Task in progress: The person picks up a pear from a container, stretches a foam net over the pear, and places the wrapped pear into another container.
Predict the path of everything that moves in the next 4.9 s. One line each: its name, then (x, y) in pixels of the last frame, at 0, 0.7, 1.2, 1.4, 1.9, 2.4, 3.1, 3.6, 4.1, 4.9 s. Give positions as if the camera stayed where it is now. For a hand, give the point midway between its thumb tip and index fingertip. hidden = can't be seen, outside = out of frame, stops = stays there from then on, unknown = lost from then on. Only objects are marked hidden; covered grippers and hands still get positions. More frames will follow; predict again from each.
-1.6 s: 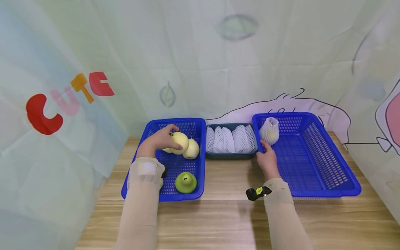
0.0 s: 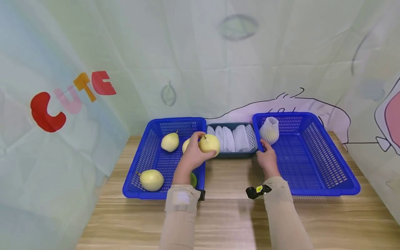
pale yellow pear: (209, 145) (218, 142) (226, 145) (227, 148) (230, 155) (233, 162) (234, 167) stops
left hand: (202, 143) (213, 140) (220, 142) (221, 145) (224, 151) (227, 160) (228, 164) (228, 164) (222, 159) (202, 162)
right hand: (252, 146) (252, 146) (252, 146) (252, 146) (252, 146) (252, 145) (252, 145) (252, 145) (252, 146) (248, 137)

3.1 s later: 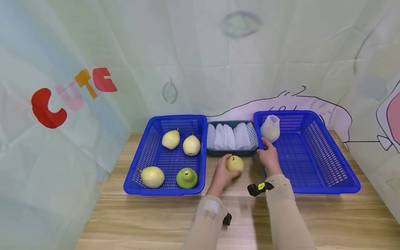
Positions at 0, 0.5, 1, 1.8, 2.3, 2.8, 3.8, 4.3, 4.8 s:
white foam net: (229, 137) (229, 137) (229, 137) (229, 137) (229, 137) (225, 135) (232, 129) (230, 126) (227, 131)
left hand: (228, 162) (229, 162) (223, 157) (203, 160) (203, 161) (203, 161) (203, 161) (202, 159) (210, 146)
right hand: (253, 144) (252, 143) (253, 144) (249, 135) (222, 131) (225, 140) (236, 123) (236, 116) (233, 124)

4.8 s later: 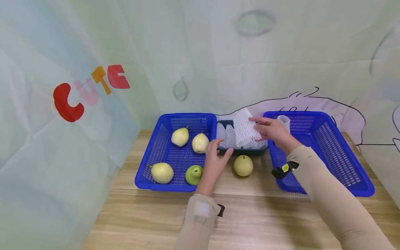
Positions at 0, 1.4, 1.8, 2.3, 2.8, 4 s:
white foam net: (245, 128) (240, 142) (240, 144) (243, 140) (241, 143) (239, 147)
right hand: (243, 124) (240, 140) (241, 139) (248, 135) (246, 140) (241, 140)

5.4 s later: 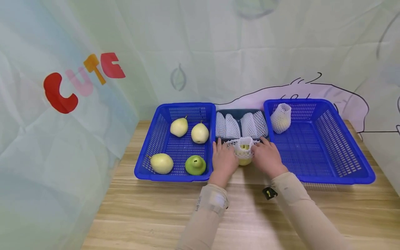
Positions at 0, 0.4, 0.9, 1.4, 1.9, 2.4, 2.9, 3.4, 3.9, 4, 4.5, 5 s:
pale yellow pear: (244, 156) (244, 156) (244, 156) (244, 156) (243, 155) (243, 155) (244, 154) (247, 140) (257, 130) (258, 129) (260, 125) (287, 110)
white foam net: (244, 147) (243, 148) (243, 151) (244, 152) (243, 152) (243, 152) (244, 151) (247, 137) (256, 126) (257, 125) (259, 122) (286, 108)
left hand: (225, 151) (226, 155) (227, 160) (227, 161) (227, 156) (232, 157) (230, 157) (233, 146) (240, 135) (240, 134) (240, 133) (220, 138)
right hand: (246, 153) (243, 157) (242, 157) (245, 154) (245, 154) (241, 155) (237, 153) (241, 141) (249, 129) (250, 127) (252, 124) (277, 110)

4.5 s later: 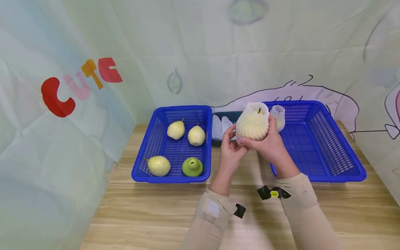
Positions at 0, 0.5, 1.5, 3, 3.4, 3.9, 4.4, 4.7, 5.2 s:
pale yellow pear: (253, 125) (279, 111) (303, 117) (299, 122) stops
white foam net: (253, 123) (279, 109) (303, 116) (299, 121) stops
left hand: (235, 134) (216, 140) (206, 152) (206, 153) (206, 152) (206, 151) (166, 129) (156, 154) (158, 164)
right hand: (246, 125) (270, 111) (296, 117) (294, 119) (295, 105) (256, 137) stops

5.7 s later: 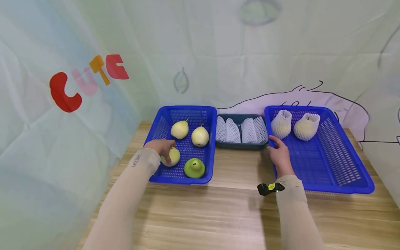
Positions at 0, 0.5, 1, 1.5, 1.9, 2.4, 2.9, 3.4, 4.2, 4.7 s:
pale yellow pear: (171, 156) (174, 144) (174, 132) (210, 134) (229, 135) (240, 149) (242, 158) stops
left hand: (167, 154) (169, 142) (169, 129) (201, 131) (222, 132) (232, 146) (234, 155) (234, 157) (212, 154) (211, 158)
right hand: (262, 141) (262, 142) (262, 142) (261, 142) (261, 142) (261, 142) (261, 142) (261, 142) (262, 141) (241, 124)

